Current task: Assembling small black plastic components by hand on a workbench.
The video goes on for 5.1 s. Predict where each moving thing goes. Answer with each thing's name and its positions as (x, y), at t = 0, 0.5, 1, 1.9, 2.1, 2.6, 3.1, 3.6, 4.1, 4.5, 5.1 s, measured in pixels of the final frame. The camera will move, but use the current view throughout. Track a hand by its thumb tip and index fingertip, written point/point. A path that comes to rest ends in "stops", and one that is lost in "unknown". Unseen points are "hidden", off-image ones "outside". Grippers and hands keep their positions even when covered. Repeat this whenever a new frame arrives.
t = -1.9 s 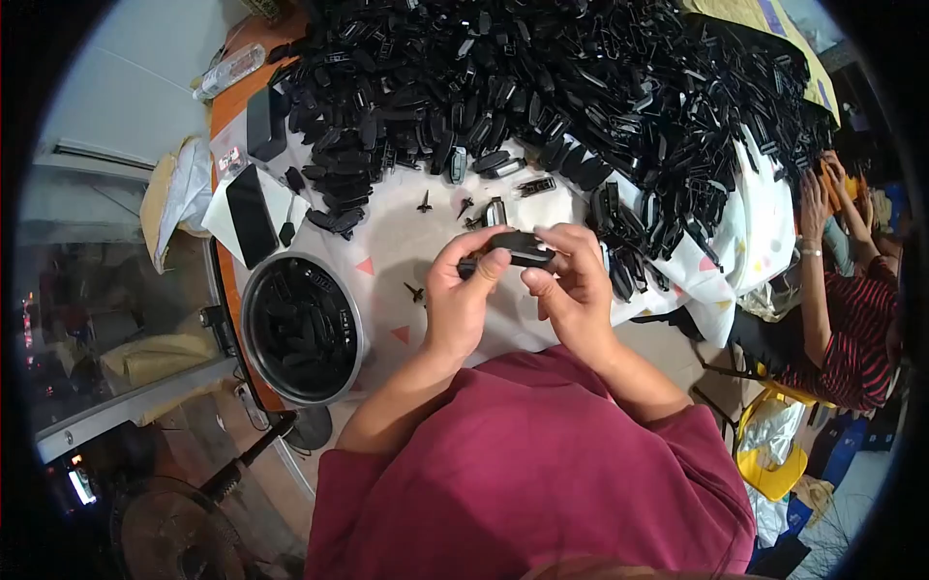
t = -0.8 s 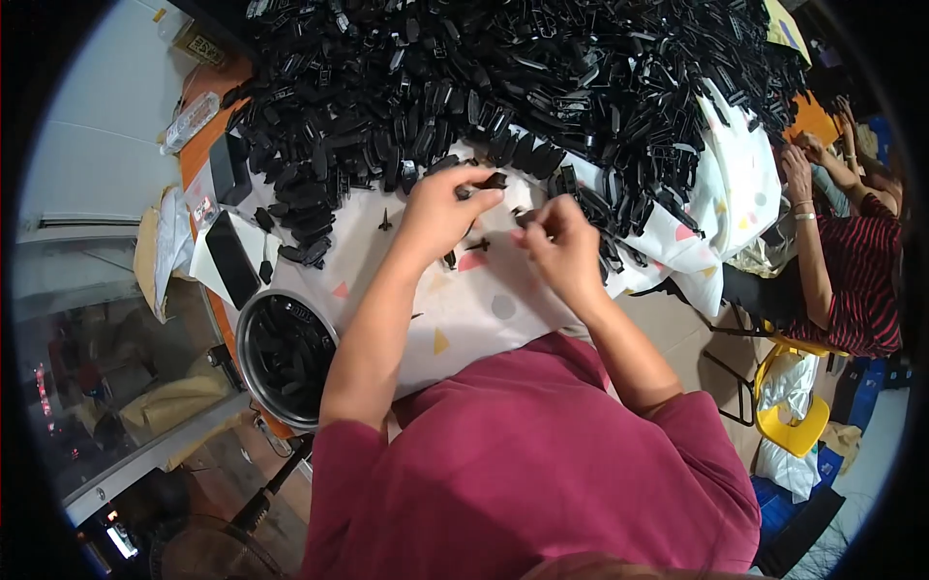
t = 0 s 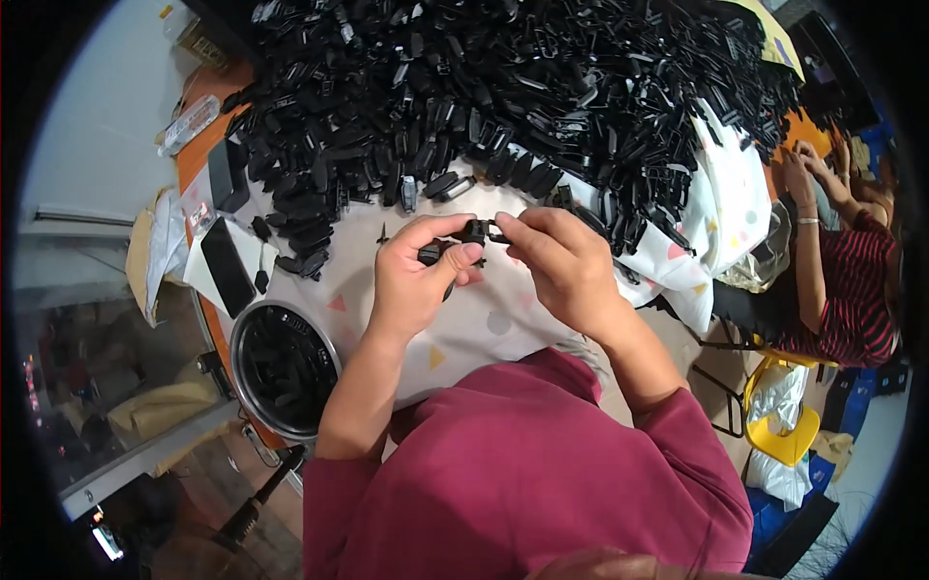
black plastic clip: (433, 252) (431, 280) hidden hidden hidden hidden hidden hidden hidden hidden hidden
black plastic clip: (446, 289) (455, 312) hidden hidden hidden hidden hidden hidden hidden hidden hidden
black plastic clip cover: (470, 232) (468, 255) hidden hidden hidden hidden hidden hidden hidden hidden hidden
black plastic clip frame: (496, 232) (484, 256) hidden hidden hidden hidden hidden hidden hidden hidden hidden
black plastic clip cover: (409, 193) (409, 193) (409, 193) (453, 228) (460, 233) (454, 262) (457, 282) (462, 263) (400, 217) (406, 263) (409, 283)
black plastic clip frame: hidden hidden (445, 258) (516, 229) (502, 217) (490, 255) (485, 278) hidden hidden hidden hidden
black plastic clip cover: hidden hidden hidden hidden hidden (393, 203) (393, 203) (393, 203) (424, 224) (449, 242) (450, 258)
black plastic clip frame: (457, 188) (457, 188) (457, 188) (457, 188) (457, 188) (457, 188) (457, 188) (457, 188) (473, 204) (467, 237) (458, 271)
left hand: (473, 246)/(468, 219) (474, 265)/(469, 231) (367, 323)/(350, 303) (428, 214)/(425, 210) (449, 238)/(445, 216) (469, 281)/(456, 237) (470, 298)/(463, 260) (434, 255)/(442, 238) (413, 207)/(406, 197) (448, 253)/(440, 228) (458, 273)/(449, 241)
right hand: (521, 251)/(506, 217) (504, 265)/(488, 242) (456, 290)/(460, 272) (505, 236)/(506, 206) (497, 227)/(495, 190) (496, 271)/(487, 241) (499, 288)/(483, 262) (466, 280)/(471, 269) (476, 204)/(472, 174) (486, 245)/(478, 206) (498, 274)/(477, 245)

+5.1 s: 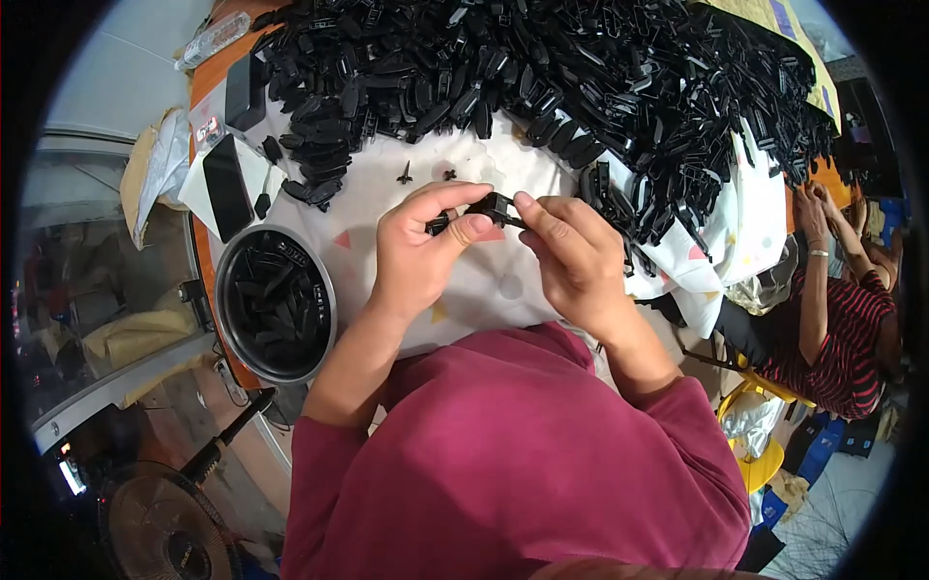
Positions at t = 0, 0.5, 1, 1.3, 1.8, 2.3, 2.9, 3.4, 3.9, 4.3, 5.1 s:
black plastic clip cover: hidden hidden hidden (441, 138) (439, 175) (460, 171) (499, 208) (486, 215) (450, 213) (446, 208) (436, 196)
black plastic clip frame: hidden hidden hidden hidden hidden (555, 163) (523, 208) (508, 224) hidden hidden hidden
bunch of black plastic clip frames: (605, 203) (605, 203) (599, 204) (544, 196) (549, 218) stops
black plastic clip cover: hidden hidden hidden hidden hidden hidden hidden hidden hidden (438, 124) (481, 178)
left hand: (491, 223)/(487, 188) (467, 162)/(479, 171) (460, 115)/(449, 108) (442, 152)/(433, 147) (438, 184)/(442, 161) (481, 180)/(471, 150) (495, 228)/(488, 192) (492, 232)/(482, 197) (410, 194)/(437, 196) (432, 139)/(425, 119) (491, 197)/(481, 157)
right hand: (531, 233)/(521, 197) (502, 218)/(511, 184) (574, 235)/(611, 193) (523, 220)/(547, 169) (552, 180)/(539, 168) (552, 176)/(551, 163) (528, 194)/(539, 216) (506, 215)/(514, 234) (473, 225)/(486, 200) (520, 175)/(519, 144) (526, 198)/(519, 173)

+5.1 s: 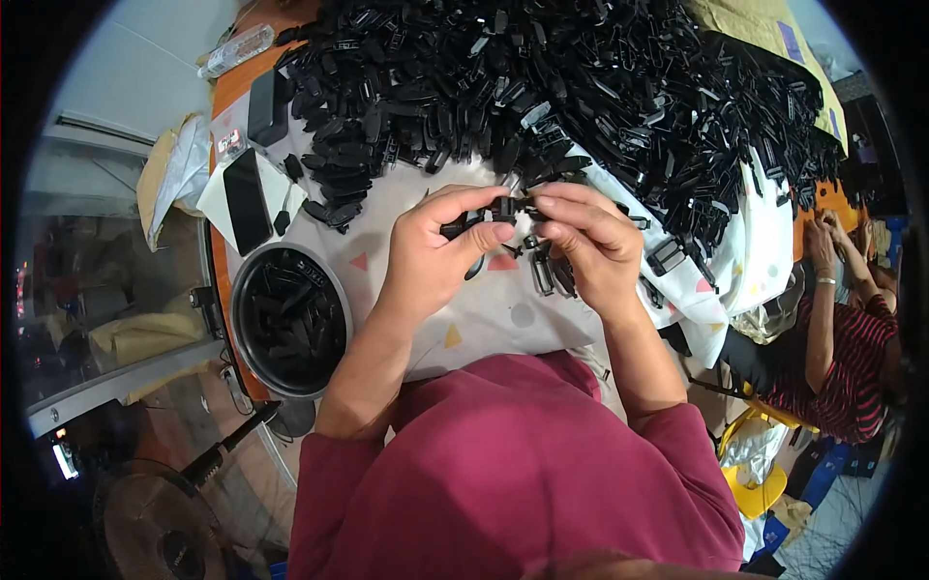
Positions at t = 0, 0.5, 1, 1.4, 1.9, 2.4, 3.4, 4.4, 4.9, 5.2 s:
black plastic clip cover: (456, 226) (461, 248) (469, 252) (440, 288) hidden hidden hidden hidden hidden hidden
black plastic clip cover: (499, 210) (510, 235) (510, 236) (501, 276) hidden hidden hidden hidden hidden hidden
black plastic clip frame: (531, 209) (533, 241) (530, 240) hidden hidden hidden hidden hidden hidden hidden
black plastic clip cover: hidden hidden hidden hidden hidden (497, 183) (509, 205) (512, 251) (494, 224) (484, 209)
black plastic clip frame: hidden hidden hidden hidden (503, 192) (586, 201) (535, 226) hidden hidden hidden
black plastic clip cover: hidden hidden hidden hidden hidden hidden (508, 169) (508, 169) (500, 172) (524, 199)
black plastic clip frame: hidden hidden hidden hidden hidden hidden hidden hidden (537, 186) (578, 170)
left hand: (509, 230)/(500, 190) (509, 251)/(511, 217) (525, 256)/(516, 209) (479, 282)/(492, 248) (378, 259)/(354, 230) (501, 198)/(491, 180) (502, 221)/(495, 186) (484, 240)/(499, 225) (492, 179)/(498, 166) (528, 215)/(517, 196)
right hand: (542, 232)/(537, 208) (541, 256)/(538, 226) (527, 254)/(533, 232) (510, 298)/(514, 259) (525, 198)/(514, 184) (581, 210)/(582, 177) (532, 238)/(534, 204) (508, 269)/(518, 238) (547, 204)/(547, 188) (579, 184)/(574, 164)

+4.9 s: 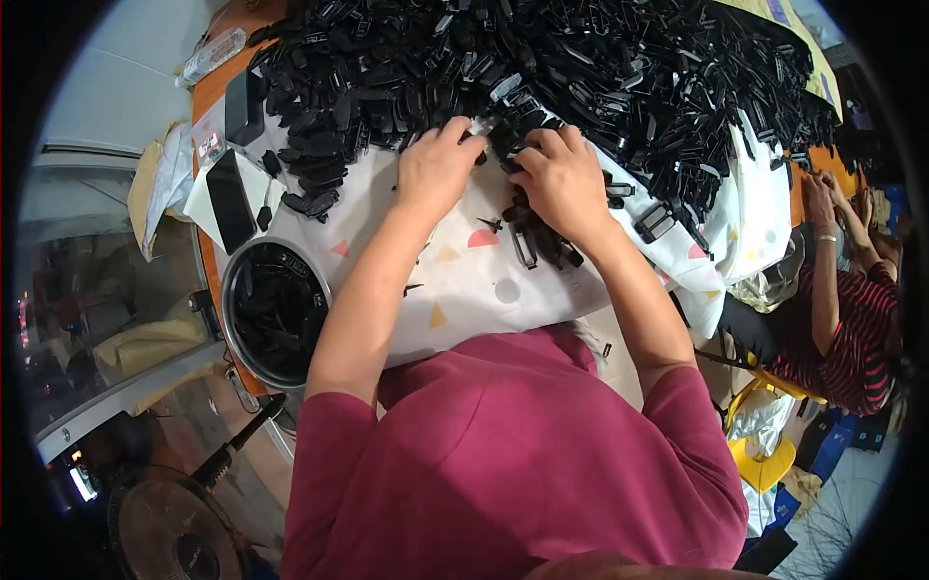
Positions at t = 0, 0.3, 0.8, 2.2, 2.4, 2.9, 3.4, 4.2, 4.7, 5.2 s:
black plastic clip cover: (469, 200) (457, 185) (450, 210) hidden hidden hidden hidden hidden hidden hidden
black plastic clip cover: (476, 148) (496, 171) (497, 197) hidden hidden hidden hidden hidden hidden hidden
black plastic clip frame: (515, 159) (550, 138) (527, 192) hidden hidden hidden hidden hidden hidden hidden
black plastic clip cover: hidden hidden hidden (502, 149) (479, 170) (474, 314) (466, 273) (488, 240) (475, 264) hidden
black plastic clip frame: hidden hidden hidden (555, 154) (572, 134) (548, 153) (567, 227) (514, 239) hidden hidden
left hand: (469, 156)/(475, 142) (503, 188)/(491, 169) (504, 210)/(496, 173) (502, 160)/(488, 143) (477, 183)/(470, 158) (480, 195)/(478, 190) (471, 289)/(468, 262) (503, 261)/(482, 221) (453, 267)/(460, 247) (317, 253)/(292, 231)
right hand: (527, 177)/(526, 160) (551, 151)/(547, 133) (539, 205)/(533, 169) (550, 156)/(561, 145) (567, 143)/(570, 114) (552, 157)/(558, 131) (570, 239)/(565, 206) (541, 259)/(516, 226) (480, 288)/(485, 265) (533, 185)/(522, 177)

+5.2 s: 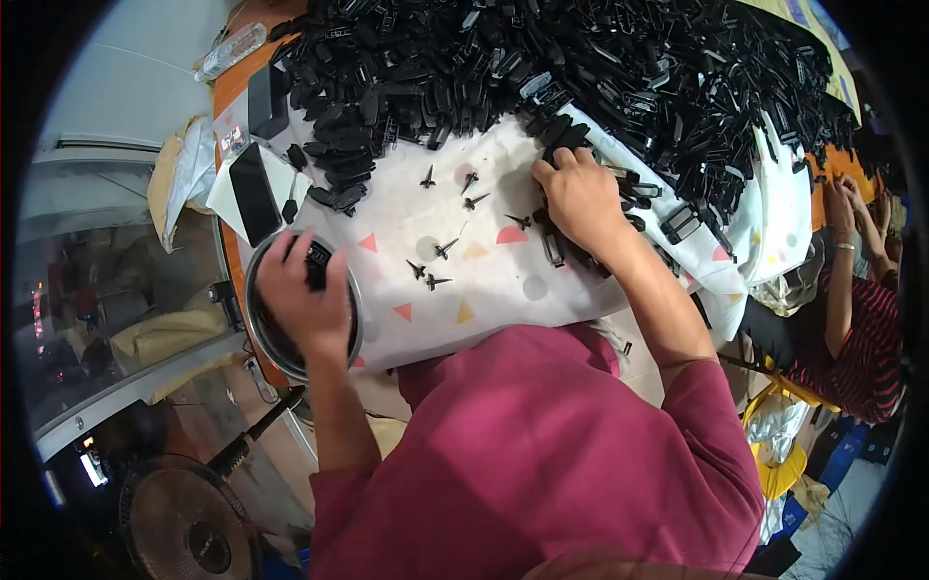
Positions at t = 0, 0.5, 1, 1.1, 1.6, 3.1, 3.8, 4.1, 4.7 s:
black plastic clip cover: hidden (532, 123) (506, 187) (507, 189) (516, 199) (479, 186) hidden hidden hidden
black plastic clip frame: hidden hidden (537, 183) (540, 190) (533, 207) hidden hidden hidden hidden
black plastic clip cover: hidden hidden hidden hidden hidden (523, 168) (523, 203) (533, 206) (512, 200)
black plastic clip frame: hidden hidden hidden hidden hidden (551, 168) (548, 208) hidden hidden
left hand: (342, 248)/(316, 225) (534, 130)/(523, 120) (507, 208)/(497, 165) (507, 210)/(496, 173) (515, 208)/(514, 185) (520, 185)/(513, 153) (517, 209)/(519, 180) (521, 195)/(529, 183) (555, 150)/(538, 129)
right hand: (559, 183)/(548, 175) (563, 169)/(552, 158) (550, 209)/(541, 168) (556, 211)/(544, 171) (548, 228)/(532, 199) (577, 163)/(561, 156) (552, 192)/(554, 203) (538, 220)/(555, 200) (614, 174)/(599, 160)

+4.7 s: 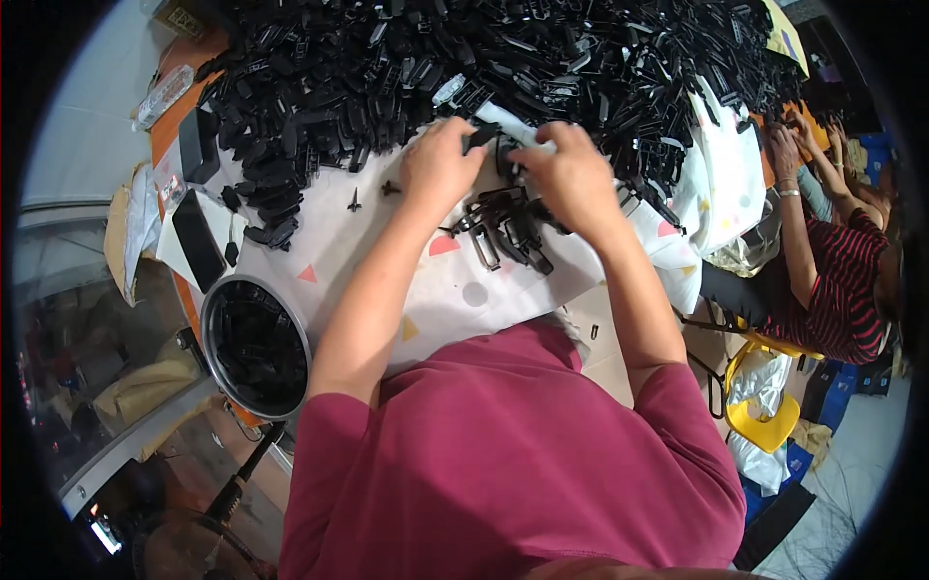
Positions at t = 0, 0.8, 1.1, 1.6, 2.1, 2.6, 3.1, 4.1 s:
black plastic clip cover: (436, 211) (394, 209) (397, 227) (416, 225) (417, 229) hidden hidden hidden
black plastic clip cover: (482, 136) (425, 193) (434, 210) (459, 207) (448, 213) (368, 279) hidden hidden
black plastic clip frame: (512, 157) (470, 176) (470, 205) (492, 205) (469, 216) hidden hidden hidden
black plastic clip cover: hidden hidden (467, 170) (467, 170) (467, 170) (467, 170) (466, 173) (458, 236)
black plastic clip frame: hidden hidden hidden hidden hidden (527, 169) (525, 144) (487, 232)
left hand: (481, 150)/(462, 131) (445, 210)/(431, 171) (447, 225)/(432, 191) (469, 230)/(458, 189) (464, 225)/(457, 190) (347, 290)/(342, 269) (450, 205)/(460, 186) (475, 250)/(468, 210)
right hand: (545, 165)/(526, 153) (489, 155)/(472, 161) (474, 192)/(476, 195) (510, 190)/(504, 194) (473, 210)/(483, 211) (473, 239)/(462, 219) (536, 153)/(526, 130) (493, 219)/(489, 225)

